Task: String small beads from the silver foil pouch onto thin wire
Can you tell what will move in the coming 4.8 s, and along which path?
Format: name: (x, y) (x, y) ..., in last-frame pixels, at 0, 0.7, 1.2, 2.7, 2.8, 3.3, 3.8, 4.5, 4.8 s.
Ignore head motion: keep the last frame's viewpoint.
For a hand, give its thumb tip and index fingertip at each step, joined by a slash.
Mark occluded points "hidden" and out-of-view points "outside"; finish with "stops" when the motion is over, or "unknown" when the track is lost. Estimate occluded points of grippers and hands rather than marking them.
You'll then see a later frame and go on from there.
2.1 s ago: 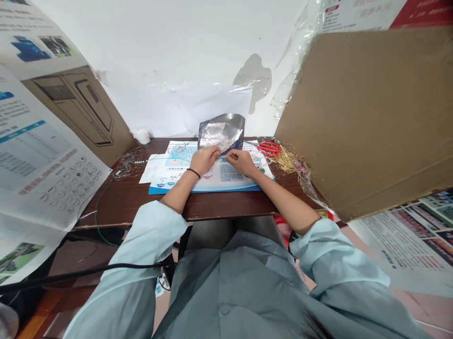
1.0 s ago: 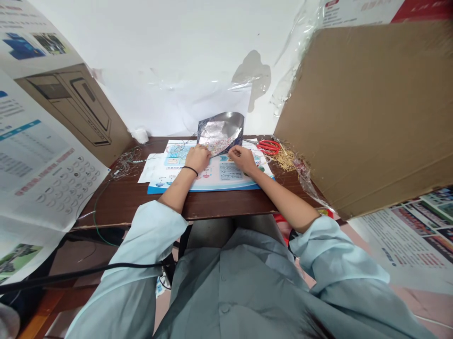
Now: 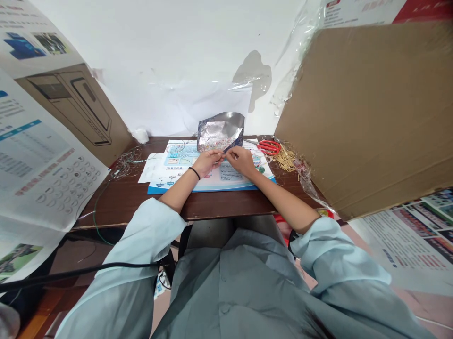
thin green beading wire: (224, 154) (224, 155) (223, 154) (215, 153) (214, 152) (227, 154) (221, 155) (222, 156) (219, 159)
left hand: (224, 155)/(222, 154) (226, 154)/(223, 156) (227, 155)/(224, 157) (181, 139)/(182, 137) (177, 139)/(179, 136) (222, 150)/(221, 154) (223, 154)/(223, 159) (221, 155)/(221, 159) (217, 160)/(219, 158)
right hand: (228, 155)/(227, 159) (228, 156)/(228, 160) (226, 156)/(226, 160) (239, 158)/(236, 160) (241, 158)/(238, 160) (236, 151)/(233, 154) (224, 156)/(223, 157) (223, 159)/(225, 162) (223, 162)/(224, 166)

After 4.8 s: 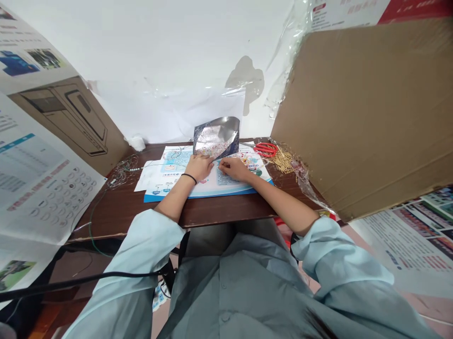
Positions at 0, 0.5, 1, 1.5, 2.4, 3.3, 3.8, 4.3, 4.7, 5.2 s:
left hand: (214, 165)/(215, 163) (211, 162)/(212, 161) (212, 155)/(211, 152) (220, 161)/(218, 158) stops
right hand: (220, 167)/(221, 171) (220, 165)/(221, 169) (226, 156)/(224, 159) stops

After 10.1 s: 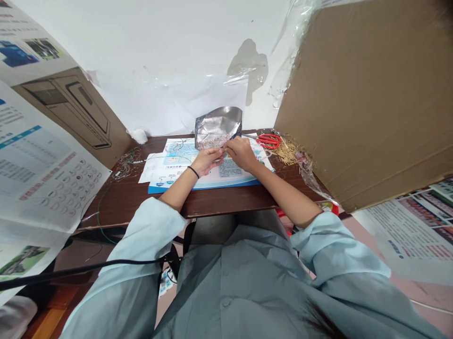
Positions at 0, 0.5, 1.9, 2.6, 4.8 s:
thin green beading wire: (224, 148) (223, 148) (216, 148) (209, 145) (220, 148)
small bead: (222, 149) (221, 149) (200, 146) (185, 138) hidden
left hand: (225, 151)/(222, 153) (225, 151)/(222, 153) (206, 146)/(203, 149) (191, 138)/(189, 143) unknown
right hand: (226, 147)/(223, 151) (224, 147)/(223, 152) (234, 147)/(233, 150) (235, 148)/(235, 151) (226, 149)/(221, 149)

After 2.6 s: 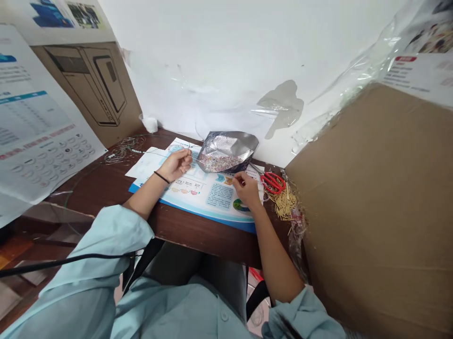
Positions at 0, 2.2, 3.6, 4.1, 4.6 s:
thin green beading wire: (211, 167) (222, 171) (222, 176) stops
right hand: (235, 179)/(234, 182) (227, 174)/(223, 172) (226, 178)/(224, 180) stops

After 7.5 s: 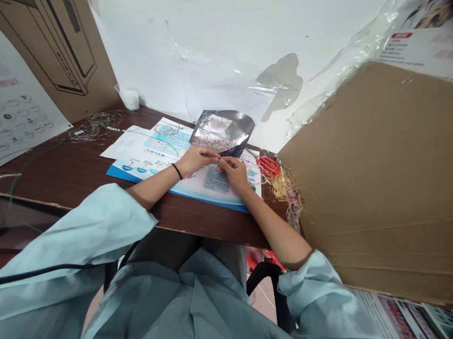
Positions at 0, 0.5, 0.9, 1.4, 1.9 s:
thin green beading wire: (219, 158) (217, 156) (215, 150) (203, 144) (223, 155)
left hand: (220, 160)/(219, 158) (208, 140)/(205, 144) (192, 133)/(188, 131) (176, 118)/(177, 119) (222, 159)/(220, 162)
right hand: (218, 160)/(216, 162) (227, 158)/(227, 160) (238, 156)/(237, 158) (239, 162)/(239, 165) (220, 156)/(221, 157)

